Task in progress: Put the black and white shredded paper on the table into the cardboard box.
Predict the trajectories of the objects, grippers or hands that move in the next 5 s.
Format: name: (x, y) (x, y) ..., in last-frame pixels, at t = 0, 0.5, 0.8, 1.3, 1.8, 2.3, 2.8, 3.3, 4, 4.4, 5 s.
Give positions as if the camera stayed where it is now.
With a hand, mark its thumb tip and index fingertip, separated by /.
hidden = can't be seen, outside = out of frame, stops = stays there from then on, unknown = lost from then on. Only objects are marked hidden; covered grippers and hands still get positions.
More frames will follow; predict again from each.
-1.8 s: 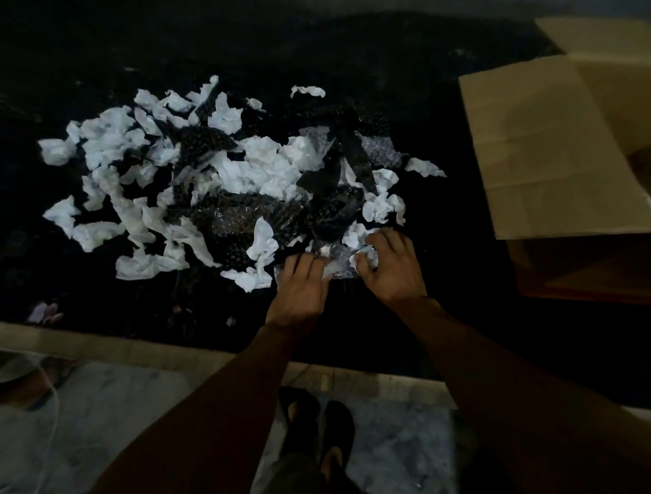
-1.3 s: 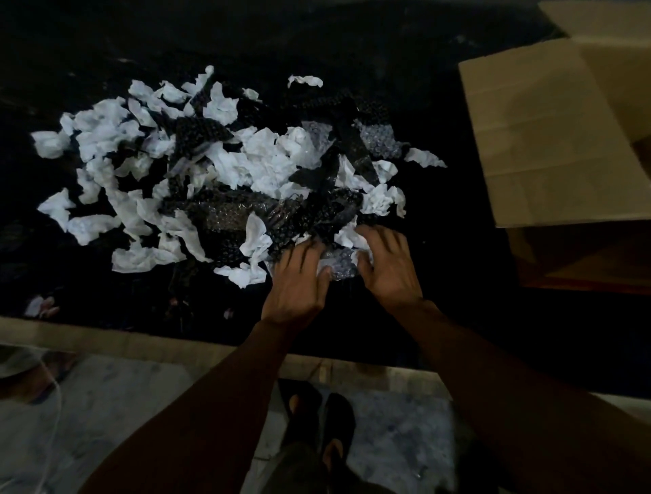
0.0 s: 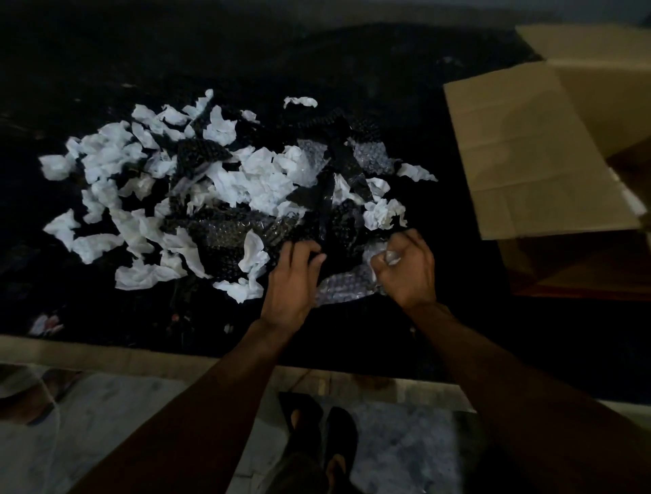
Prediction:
bunch of clear bubble wrap and paper scraps: (366, 273) (359, 237) (356, 235) (381, 199) (386, 65) outside outside outside (628, 228) (628, 228) hidden
handful of white shredded paper: (303, 260) (273, 200) (284, 211) (290, 186) (297, 59) (345, 65) outside outside (563, 206) (563, 206) hidden
left hand: (323, 255)/(316, 248) (297, 201)/(279, 184) (309, 209)/(287, 210) (302, 153)/(293, 165) (297, 41)/(304, 18) (376, 62)/(351, 15) outside outside outside outside (180, 284)/(150, 239)
right hand: (381, 257)/(394, 261) (379, 210)/(378, 202) (358, 223)/(372, 211) (378, 177)/(389, 176) (380, 12)/(410, 21) outside outside outside outside outside (293, 226)/(283, 203)

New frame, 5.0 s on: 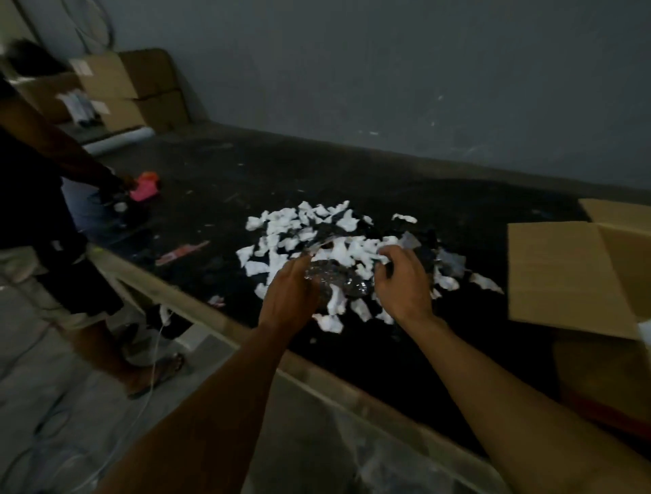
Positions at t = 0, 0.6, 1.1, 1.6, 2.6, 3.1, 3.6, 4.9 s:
handful of white shredded paper: hidden (275, 283) (285, 291) (280, 287) (264, 252) (275, 278) (292, 264) (318, 280)
bunch of black bubble wrap scraps: (336, 277) (336, 277) (336, 277) (312, 297) (347, 274) (345, 280) (342, 288) (344, 299)
left hand: (315, 280)/(310, 255) (288, 313)/(285, 284) (302, 300)/(295, 272) (287, 290)/(287, 280) (271, 245)/(268, 245) (287, 277)/(281, 271) (305, 270)/(306, 250) (330, 290)/(331, 266)
right hand: (380, 268)/(378, 255) (320, 322)/(329, 292) (312, 305)/(327, 285) (309, 300)/(314, 288) (333, 257)/(340, 275) (332, 287)/(344, 280) (327, 294)/(340, 291) (334, 296)/(345, 288)

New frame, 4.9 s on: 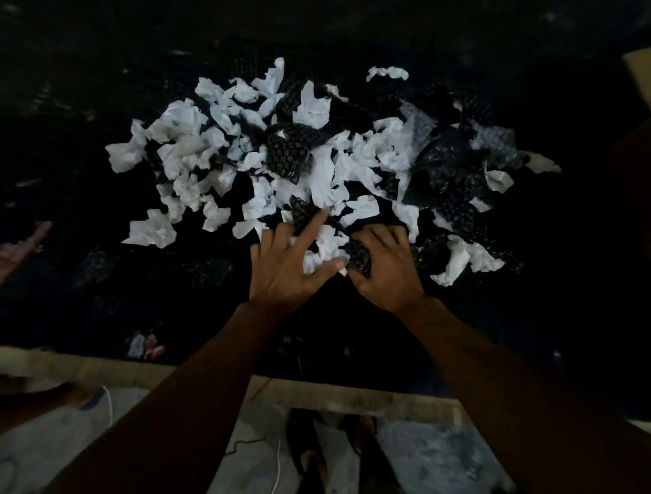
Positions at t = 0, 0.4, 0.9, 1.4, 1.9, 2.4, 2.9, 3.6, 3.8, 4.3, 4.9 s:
handful of white shredded paper: (317, 253) (313, 253) (286, 231) (218, 5) hidden hidden hidden outside outside outside outside
bunch of black bubble wrap scraps: (357, 257) (361, 264) (372, 230) (468, 49) hidden hidden hidden outside outside outside outside
left hand: (340, 259)/(324, 213) (313, 251)/(300, 247) (277, 219)/(288, 214) (250, 67)/(256, 32) unknown
right hand: (349, 266)/(354, 239) (353, 277)/(361, 260) (377, 235)/(371, 224) (445, 67)/(460, 68) unknown

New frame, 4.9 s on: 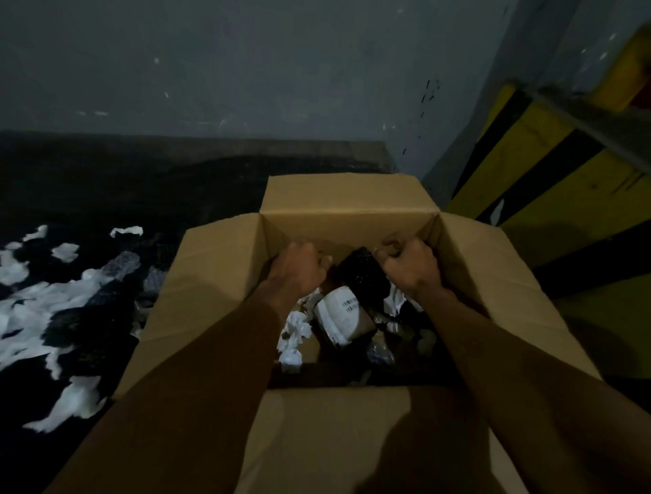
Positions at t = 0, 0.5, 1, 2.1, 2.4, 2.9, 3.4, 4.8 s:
bunch of black and white shreds: hidden hidden hidden (106, 308) (106, 308) (151, 294) (150, 294) (123, 332)
left hand: (328, 255)/(316, 271) (282, 225)/(252, 185) outside outside (23, 333)/(31, 311) (111, 327)/(126, 291) (94, 301)/(105, 286) (79, 335)/(93, 317)
right hand: (374, 249)/(382, 245) (322, 209)/(340, 189) outside/(36, 243) (60, 330)/(85, 308) (102, 315)/(114, 301) (149, 287)/(163, 253) (157, 291)/(163, 286) (118, 331)/(137, 318)

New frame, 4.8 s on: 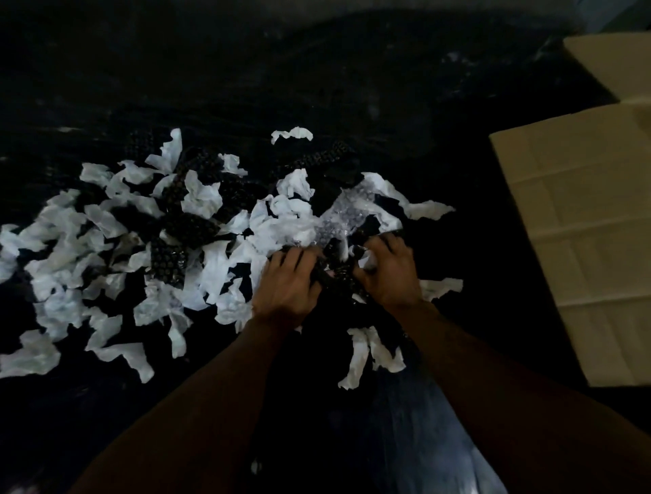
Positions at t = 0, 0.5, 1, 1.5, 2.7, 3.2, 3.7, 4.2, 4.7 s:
bunch of black and white shreds: (341, 267) (344, 218) (366, 154) outside outside outside outside stops
left hand: (320, 277)/(315, 253) (309, 213)/(294, 221) (375, 189)/(317, 98) outside outside outside outside (492, 445)/(439, 391) (390, 438)/(367, 401)
right hand: (354, 269)/(366, 252) (381, 214)/(397, 222) (420, 156)/(448, 87) outside outside outside outside (634, 333)/(599, 284) (458, 365)/(464, 333)

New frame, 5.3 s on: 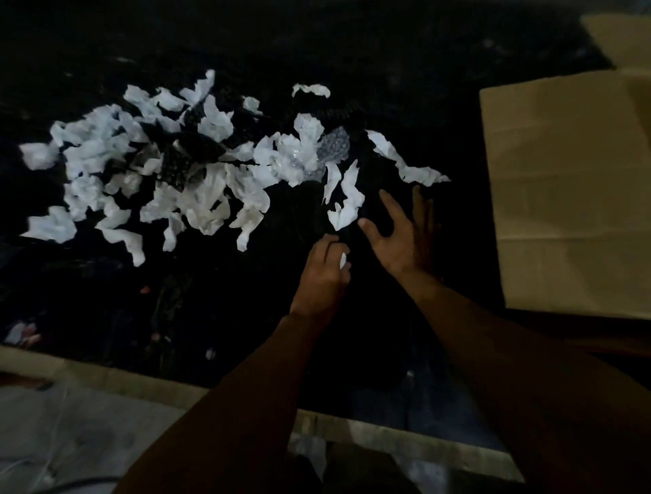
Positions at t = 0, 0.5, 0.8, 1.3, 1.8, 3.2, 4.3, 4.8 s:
handful of white shredded paper: (342, 261) (348, 184) (348, 192) (358, 190) (313, 76) (302, 4) outside outside
bunch of bubble wrap with black and white scraps: (407, 173) (414, 175) (407, 161) (412, 159) (382, 85) (364, 80) outside outside
left hand: (343, 266)/(342, 254) (365, 192)/(343, 167) (370, 197)/(355, 159) (361, 196)/(363, 188) (313, 92)/(314, 55) outside outside outside
right hand: (363, 221)/(383, 192) (405, 188)/(412, 176) (400, 159)/(419, 143) (405, 174)/(413, 172) (385, 97)/(385, 86) (376, 22)/outside outside outside

